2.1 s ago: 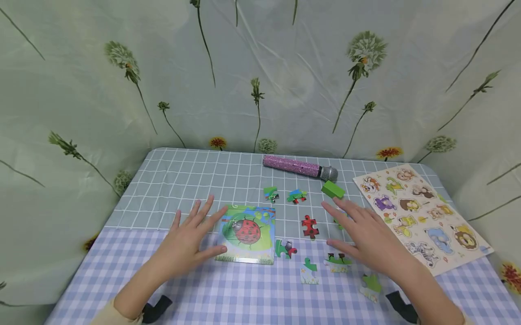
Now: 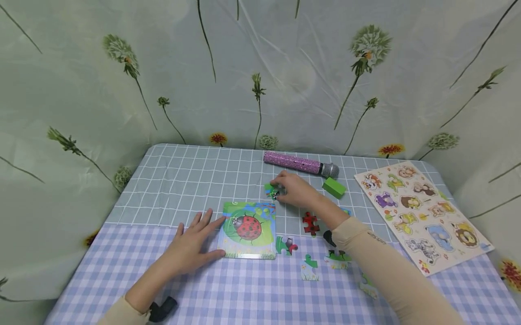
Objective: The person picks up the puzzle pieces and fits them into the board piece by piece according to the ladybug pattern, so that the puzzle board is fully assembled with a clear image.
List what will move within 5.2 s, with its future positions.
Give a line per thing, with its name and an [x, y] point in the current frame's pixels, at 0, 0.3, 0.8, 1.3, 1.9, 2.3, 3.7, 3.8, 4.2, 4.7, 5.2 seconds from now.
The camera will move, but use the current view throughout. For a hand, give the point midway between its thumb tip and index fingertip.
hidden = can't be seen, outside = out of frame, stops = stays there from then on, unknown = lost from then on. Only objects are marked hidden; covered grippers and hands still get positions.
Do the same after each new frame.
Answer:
green and blue puzzle piece with ladybug eye: [272, 190] [271, 191] [267, 194] [251, 208] [238, 214] [235, 215] [232, 213] stops
right hand: [271, 192] [270, 192] [267, 195] [251, 208] [240, 214] [237, 215] [232, 218] [232, 218] [232, 218] [253, 203] [275, 194]

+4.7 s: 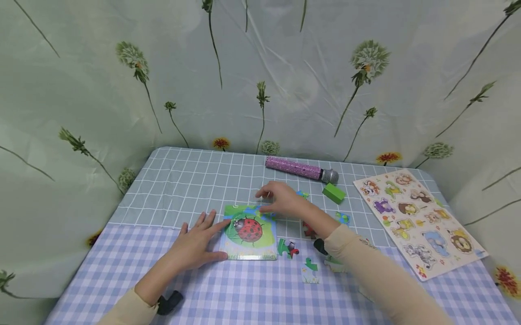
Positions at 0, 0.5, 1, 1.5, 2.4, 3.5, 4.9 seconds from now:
blue and green puzzle piece with red tips: [303, 195] [301, 196] [300, 196] [300, 197] [299, 199] [297, 200] [255, 215]
right hand: [255, 206] [277, 197] [294, 196] [299, 198] [298, 200] [295, 202] [252, 218]

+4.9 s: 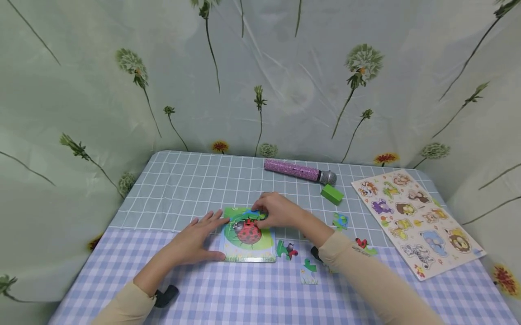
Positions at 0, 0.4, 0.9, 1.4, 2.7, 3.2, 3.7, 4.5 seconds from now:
right hand: [251, 220] [248, 221] [246, 221] [245, 221] [269, 214] [293, 211] [317, 211] [336, 220]

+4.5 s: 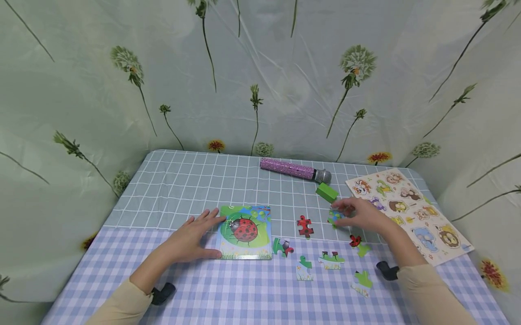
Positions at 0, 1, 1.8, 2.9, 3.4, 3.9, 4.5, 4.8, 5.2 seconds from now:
green puzzle piece with blue patches: [335, 218] [335, 219] [327, 217] [288, 216] [269, 217] [261, 216] stops
right hand: [331, 218] [333, 222] [326, 219] [286, 217] [269, 218] [259, 218] stops

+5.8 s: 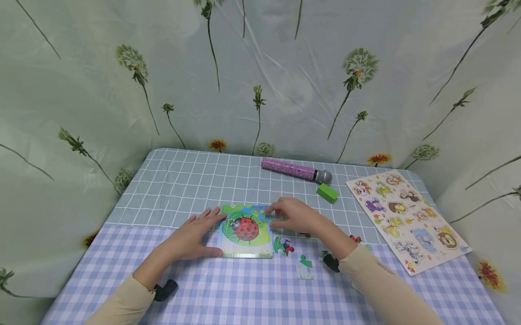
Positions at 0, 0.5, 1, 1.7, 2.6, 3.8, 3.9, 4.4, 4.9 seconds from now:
green puzzle piece with ladybug face and red tab: [283, 246] [283, 246] [284, 245] [285, 245] [286, 240] [241, 229] [240, 230] [235, 229] [235, 228]
right hand: [265, 223] [278, 241] [279, 249] [279, 249] [281, 244] [240, 236] [238, 236] [230, 234] [230, 233]

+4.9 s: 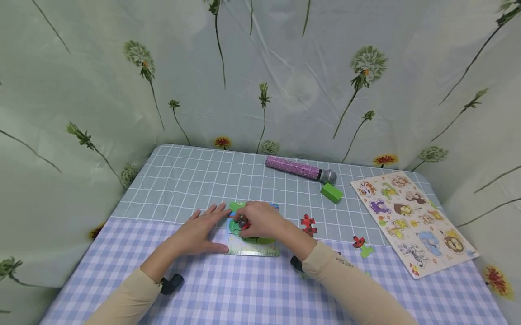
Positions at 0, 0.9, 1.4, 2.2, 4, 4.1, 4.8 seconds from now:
right hand: [233, 230] [234, 231] [234, 231] [253, 222] [306, 227] stops

